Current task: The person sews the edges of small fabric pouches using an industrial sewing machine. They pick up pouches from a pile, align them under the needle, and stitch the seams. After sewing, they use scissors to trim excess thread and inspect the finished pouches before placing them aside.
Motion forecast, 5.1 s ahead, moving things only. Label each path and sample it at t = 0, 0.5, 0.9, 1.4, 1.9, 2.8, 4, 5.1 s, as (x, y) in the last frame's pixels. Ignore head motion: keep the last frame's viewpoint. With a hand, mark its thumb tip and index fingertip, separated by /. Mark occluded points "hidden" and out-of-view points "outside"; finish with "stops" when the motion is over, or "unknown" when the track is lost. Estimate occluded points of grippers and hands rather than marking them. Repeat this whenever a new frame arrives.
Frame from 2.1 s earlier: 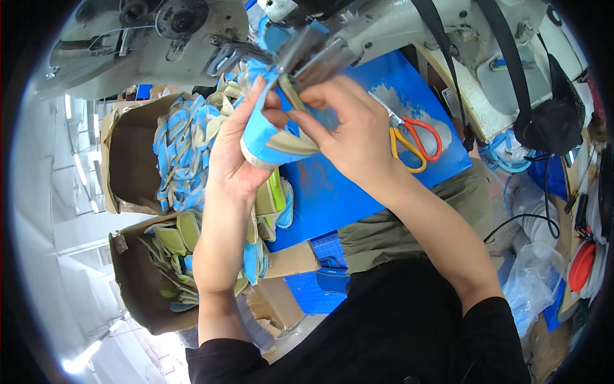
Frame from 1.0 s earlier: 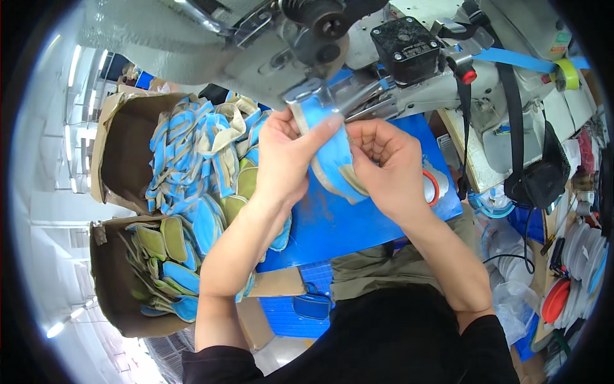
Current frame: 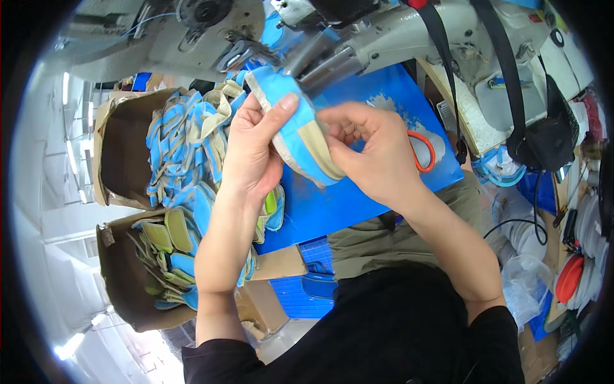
blue and green fabric pouch with beige trim: (296, 127) (299, 130) (293, 131) (280, 134) (292, 132) (299, 114) (304, 89) (298, 118)
left hand: (289, 99)/(289, 91) (298, 89)/(288, 74) (275, 92)/(288, 90) (262, 97)/(274, 112) (294, 100)/(299, 98) (300, 86)/(304, 82) (351, 160)/(324, 119) (284, 111)/(282, 101)
right hand: (319, 140)/(318, 126) (320, 131)/(313, 116) (308, 128)/(305, 111) (305, 133)/(308, 111) (311, 134)/(308, 114) (318, 113)/(309, 92) (342, 72)/(350, 107) (333, 171)/(341, 186)

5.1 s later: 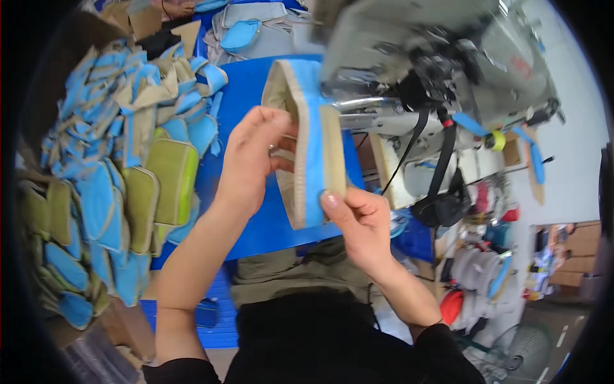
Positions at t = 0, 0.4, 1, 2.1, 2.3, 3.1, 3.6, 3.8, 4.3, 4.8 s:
blue and green fabric pouch with beige trim: (307, 142) (300, 152) (297, 147) (294, 137) (295, 142) (300, 144) (304, 154) stops
left hand: (299, 130)/(295, 119) (313, 120)/(310, 117) (314, 121)/(310, 122) (311, 123)/(306, 114) (316, 130)/(310, 113) (324, 125)/(315, 96) (322, 121)/(311, 99) (318, 121)/(308, 104) (326, 119)/(314, 99) (316, 132)/(314, 132)
right hand: (325, 198)/(317, 213) (307, 184)/(305, 192) (310, 144)/(317, 137) (308, 143)/(321, 131) (310, 144)/(320, 131) (316, 143)/(317, 124) (322, 145)/(317, 124) (319, 155)/(315, 128) (323, 151)/(315, 130) (326, 176)/(321, 146)

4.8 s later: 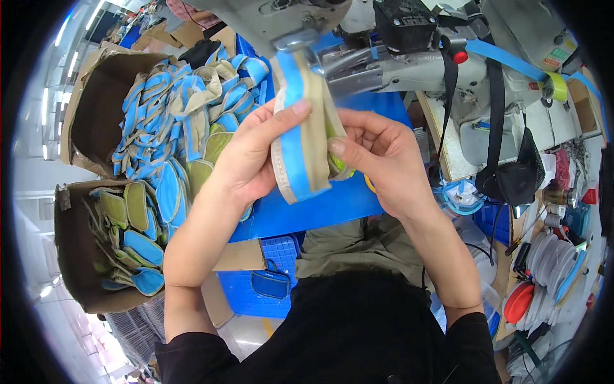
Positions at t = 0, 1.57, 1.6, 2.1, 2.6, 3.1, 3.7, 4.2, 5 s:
blue and green fabric pouch with beige trim: (302, 130) (312, 126) (311, 123) (308, 119) (305, 107) (306, 106) (296, 100) (296, 98) (303, 100)
left hand: (305, 104)/(318, 104) (335, 106)/(330, 104) (334, 103)/(329, 101) (331, 100)/(325, 91) (322, 91)/(319, 81) (325, 90)/(324, 85) (298, 88)/(308, 86) (315, 99)/(313, 89) (317, 94)/(317, 84)
right hand: (332, 147)/(327, 116) (347, 154)/(338, 131) (346, 151)/(337, 128) (343, 137)/(333, 115) (335, 116)/(328, 95) (331, 117)/(329, 97) (325, 124)/(331, 102) (322, 116)/(329, 92) (325, 114)/(326, 96)

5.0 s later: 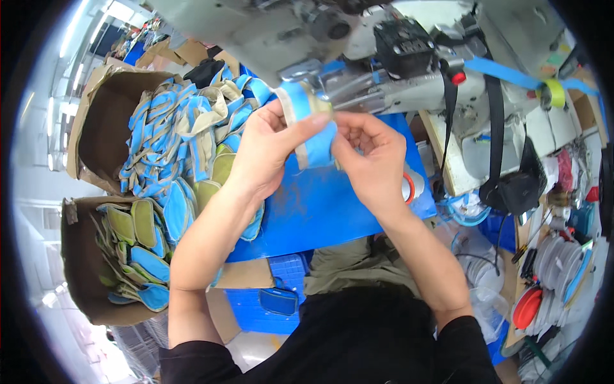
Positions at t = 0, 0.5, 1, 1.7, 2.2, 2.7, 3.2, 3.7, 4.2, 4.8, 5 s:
blue and green fabric pouch with beige trim: (309, 125) (300, 126) (299, 125) (304, 127) (310, 123) (314, 134) (308, 135) (311, 136) (314, 133) (306, 134) (310, 138)
left hand: (321, 120)/(322, 109) (302, 118)/(314, 115) (284, 121)/(305, 121) (306, 124)/(318, 122) (329, 123)/(331, 116) (328, 117)/(327, 113) (299, 108)/(314, 112) (320, 117)/(319, 110) (330, 115)/(325, 102) (301, 118)/(309, 112) (300, 120)/(313, 118)
right hand: (330, 138)/(330, 120) (327, 145)/(331, 125) (323, 148)/(327, 131) (326, 149)/(330, 137) (335, 143)/(336, 126) (334, 141)/(332, 124) (332, 155)/(330, 138) (336, 167)/(336, 155) (336, 156)/(336, 143) (331, 149)/(332, 127) (333, 152)/(334, 132)

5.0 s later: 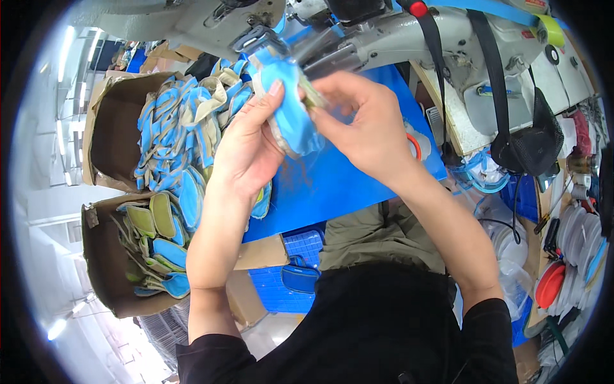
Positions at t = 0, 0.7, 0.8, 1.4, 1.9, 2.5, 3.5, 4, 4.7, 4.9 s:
blue and green fabric pouch with beige trim: (288, 104) (286, 96) (286, 96) (285, 104) (282, 102) (283, 93) (296, 95) (300, 95) (300, 113) (303, 116)
left hand: (274, 87)/(290, 84) (297, 85)/(302, 81) (295, 84)/(297, 78) (264, 80)/(281, 71) (280, 86)/(281, 75) (299, 90)/(293, 78) (304, 78)/(290, 60) (304, 77)/(289, 58) (300, 74)/(285, 56) (303, 71)/(286, 52)
right hand: (313, 114)/(312, 94) (317, 101)/(316, 88) (316, 99)/(318, 86) (314, 99)/(314, 88) (303, 101)/(304, 91) (310, 117)/(313, 94) (318, 111)/(321, 100) stops

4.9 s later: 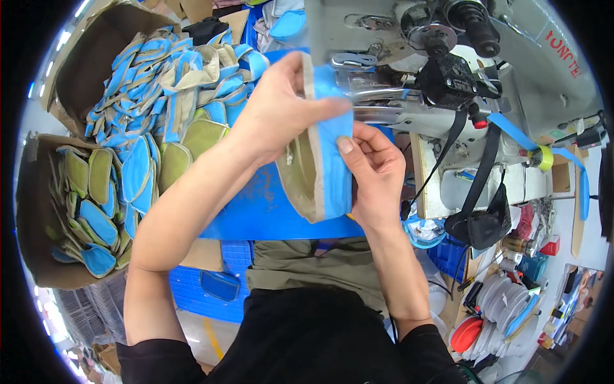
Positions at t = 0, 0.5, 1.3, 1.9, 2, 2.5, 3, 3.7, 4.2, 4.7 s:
blue and green fabric pouch with beige trim: (319, 144) (327, 146) (325, 146) (322, 141) (322, 140) (322, 103) (319, 92) (262, 128) (250, 140) (259, 152)
scissors with red and yellow handles: (353, 211) (353, 211) (353, 211) (353, 211) (353, 211) (353, 211) (353, 211) (353, 211) (358, 190) (325, 212)
left hand: (346, 104)/(332, 72) (342, 102)/(329, 70) (327, 86)/(325, 74) (350, 109)/(334, 72) (350, 111)/(334, 72) (349, 105)/(327, 68) (316, 80)/(327, 88) (251, 132)/(264, 129) (263, 165)/(268, 155) (266, 169)/(271, 159)
right hand: (339, 143)/(339, 124) (355, 149)/(356, 130) (336, 130)/(332, 117) (347, 131)/(337, 115) (350, 132)/(339, 116) (349, 122)/(341, 112) unknown

